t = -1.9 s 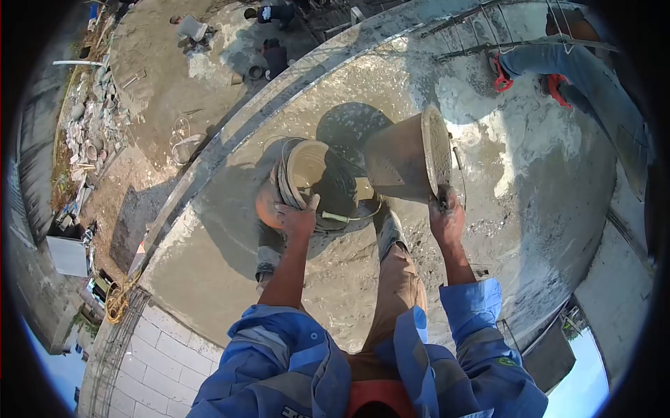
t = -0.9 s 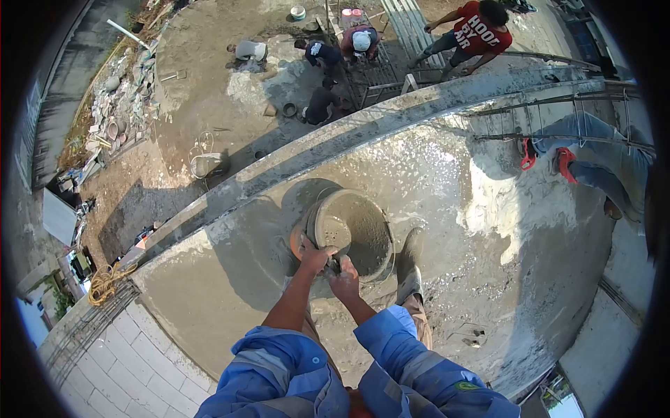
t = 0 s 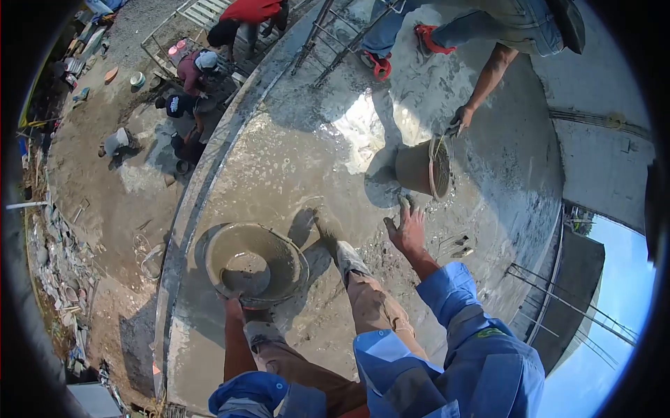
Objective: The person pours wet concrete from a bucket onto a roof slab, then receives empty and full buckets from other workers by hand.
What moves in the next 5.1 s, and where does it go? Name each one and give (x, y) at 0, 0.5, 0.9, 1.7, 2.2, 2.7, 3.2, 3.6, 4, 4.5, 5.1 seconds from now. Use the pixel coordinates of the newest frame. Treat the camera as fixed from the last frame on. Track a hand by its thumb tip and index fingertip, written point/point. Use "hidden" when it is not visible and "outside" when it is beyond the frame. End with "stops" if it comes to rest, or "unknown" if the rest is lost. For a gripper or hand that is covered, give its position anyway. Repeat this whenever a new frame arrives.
stack of nested buckets with orange base: (254, 266) (248, 271) (259, 258) (236, 269) (259, 268) (246, 277) (242, 264) (243, 259) (241, 260) (239, 263) (253, 258)
cement-coated bucket with yellow handle: (424, 168) (414, 168) (391, 173) (244, 273) (239, 289) (241, 285) (247, 264) (251, 255) (255, 250) (259, 246) (258, 246)
cement-coated gray bucket: hidden hidden hidden hidden hidden hidden hidden (532, 61) (532, 61) (421, 152) (400, 161)
left hand: (238, 289)/(225, 283) (236, 292)/(235, 291) (250, 279)/(237, 280) (236, 302)/(217, 297) (241, 306)/(226, 299) (231, 309)/(215, 301) (234, 294)/(226, 289) (237, 283)/(232, 280) (235, 278)/(240, 279) (236, 281)/(237, 282) (247, 283)/(242, 282)
right hand: (388, 221)/(402, 197) (396, 182)/(401, 179) (417, 182)/(419, 172) (268, 331)/(267, 309) (256, 335)/(250, 316) (247, 333)/(241, 317) (261, 307)/(255, 288) (345, 226)/(351, 222) (384, 194)/(392, 193) (426, 172)/(450, 171) (418, 175)/(424, 164)

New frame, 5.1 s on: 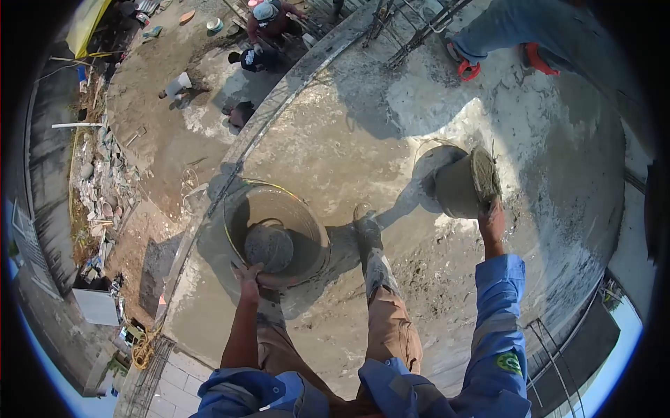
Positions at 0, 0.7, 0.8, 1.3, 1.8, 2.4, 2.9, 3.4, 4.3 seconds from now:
stack of nested buckets with orange base: (276, 236) (255, 260) (254, 263) (235, 270) (239, 269) (98, 306) (216, 141) stops
cement-coated gray bucket: (467, 184) (302, 258) (275, 265) (227, 272) (253, 254) (112, 253) hidden hidden hidden
ribbed bucket with yellow-green handle: hidden hidden hidden hidden hidden hidden hidden (339, 293) (498, 189)
left hand: (256, 266)/(253, 262) (292, 286)/(251, 277) (290, 288)/(249, 277) (245, 289)/(236, 274) (247, 271)/(245, 268) (90, 302)/(99, 296) (188, 326)/(187, 327) (211, 324)/(210, 324) (326, 275)/(318, 263)
right hand: (481, 206)/(492, 195) (325, 290)/(335, 269) (300, 290)/(307, 272) (245, 280)/(257, 280) (239, 277)/(246, 263) (86, 308)/(86, 294) (150, 277)/(148, 261) (268, 275)/(282, 263) (467, 198)/(488, 197)

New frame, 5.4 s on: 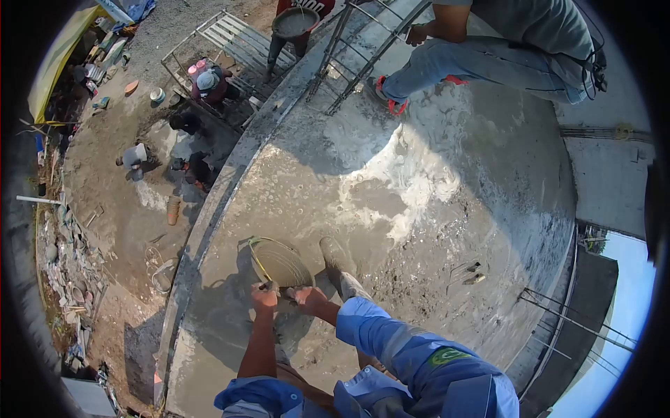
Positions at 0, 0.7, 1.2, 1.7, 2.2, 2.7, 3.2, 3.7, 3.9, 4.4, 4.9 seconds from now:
ribbed bucket with yellow-green handle: (280, 265) (288, 271) (278, 287) (268, 280) (273, 276) (277, 271) (277, 269) (282, 261) (285, 260) (278, 256) (260, 269)
cement-coated reddish bucket: hidden hidden hidden hidden hidden hidden hidden (462, 151) (448, 174) (438, 186) (403, 215)
left hand: (275, 286)/(267, 282) (280, 282)/(262, 278) (264, 313)/(247, 310) (264, 307)/(242, 305) (262, 299)/(246, 296) (259, 294)/(252, 289) (265, 291)/(248, 287) (269, 290)/(252, 288) (270, 289)/(251, 289) (274, 288)/(253, 292) (277, 289)/(257, 293)
right hand: (296, 305)/(291, 294) (385, 219)/(380, 207) (364, 307)/(372, 295) (341, 333)/(343, 318) (341, 329)/(345, 318) (344, 320)/(348, 308) (381, 236)/(388, 231) (430, 171)/(440, 150) (439, 172)/(440, 163) (426, 201)/(429, 198) (424, 222)/(424, 214)

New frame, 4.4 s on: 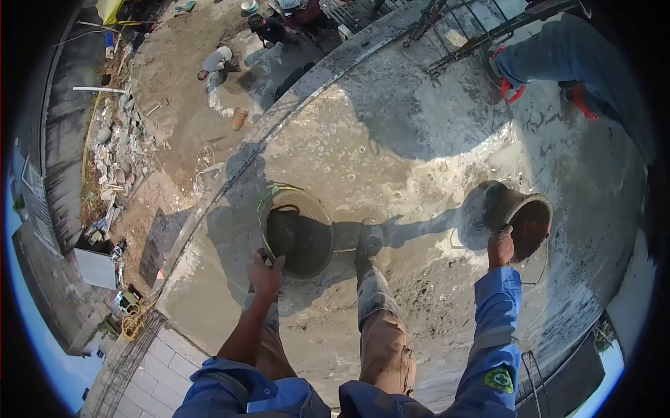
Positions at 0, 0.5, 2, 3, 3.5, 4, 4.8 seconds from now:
ribbed bucket with yellow-green handle: (295, 232) (285, 236) (257, 251) (277, 240) (271, 243) (289, 240) (295, 234)
cement-coated reddish bucket: (520, 223) (468, 245) (270, 255) (291, 246) (285, 250) (290, 248) (300, 243)
left hand: (283, 258)/(260, 251) (285, 260)/(264, 254) (270, 271)/(254, 256) (288, 263)/(269, 248) (280, 268)/(265, 252) (278, 267)/(268, 250) (284, 261)/(275, 250)
right hand: (499, 233)/(504, 231) (486, 272)/(490, 260) (332, 348)/(342, 332) (334, 340)/(347, 323) (328, 338)/(342, 321) (383, 321)/(410, 311) unknown

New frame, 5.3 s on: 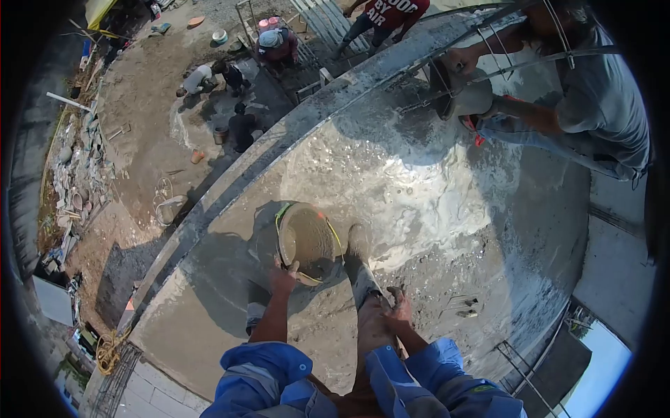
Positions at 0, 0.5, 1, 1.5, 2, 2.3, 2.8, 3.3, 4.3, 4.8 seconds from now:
ribbed bucket with yellow-green handle: (293, 240) (283, 244) (280, 248) (281, 243) (293, 247) (295, 247) (296, 245) (276, 242) stops
cement-coated reddish bucket: (307, 242) (297, 247) (298, 248) (299, 246) (299, 248) (301, 248) (303, 246) (294, 248) hidden hidden
cement-coated black bucket: (461, 91) (461, 91) (461, 91) (461, 91) (446, 225) (453, 221) (437, 233) (321, 267) (263, 265) (273, 259)
left hand: (296, 264)/(278, 255) (286, 270)/(276, 260) (287, 269)/(269, 260) (287, 268)/(268, 259) (279, 270)/(270, 260) (279, 270)/(271, 263) (285, 270)/(277, 262) (283, 271)/(272, 260) (283, 271)/(262, 263) (283, 269)/(262, 262)
right hand: (382, 301)/(391, 288) (353, 322)/(365, 305) (351, 316)/(361, 300) (347, 313)/(357, 300) (416, 265)/(442, 264) (400, 248)/(418, 242) (419, 255)/(426, 254) (349, 282)/(359, 274) (336, 309)/(348, 291) (348, 322)/(360, 300)

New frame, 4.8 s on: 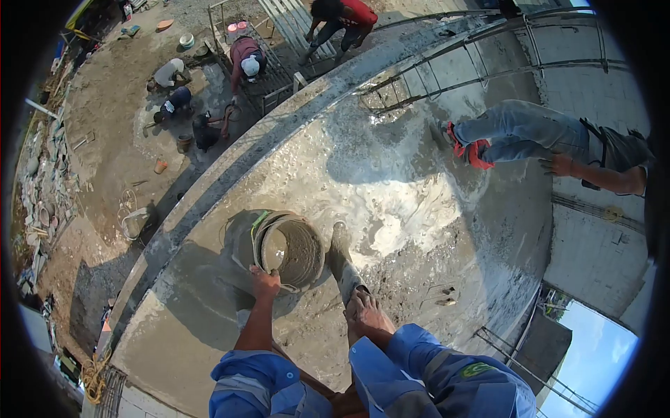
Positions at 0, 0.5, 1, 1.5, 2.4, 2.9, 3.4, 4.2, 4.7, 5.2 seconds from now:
cement-coated black bucket: (290, 252) (296, 249) (305, 247) (295, 248) (273, 259) (285, 252) (295, 250) (317, 248) (324, 242) (320, 242)
dark bucket with yellow handle: hidden hidden hidden (318, 26) (318, 26) (318, 26) (318, 26) (318, 26) (318, 26) (469, 226)

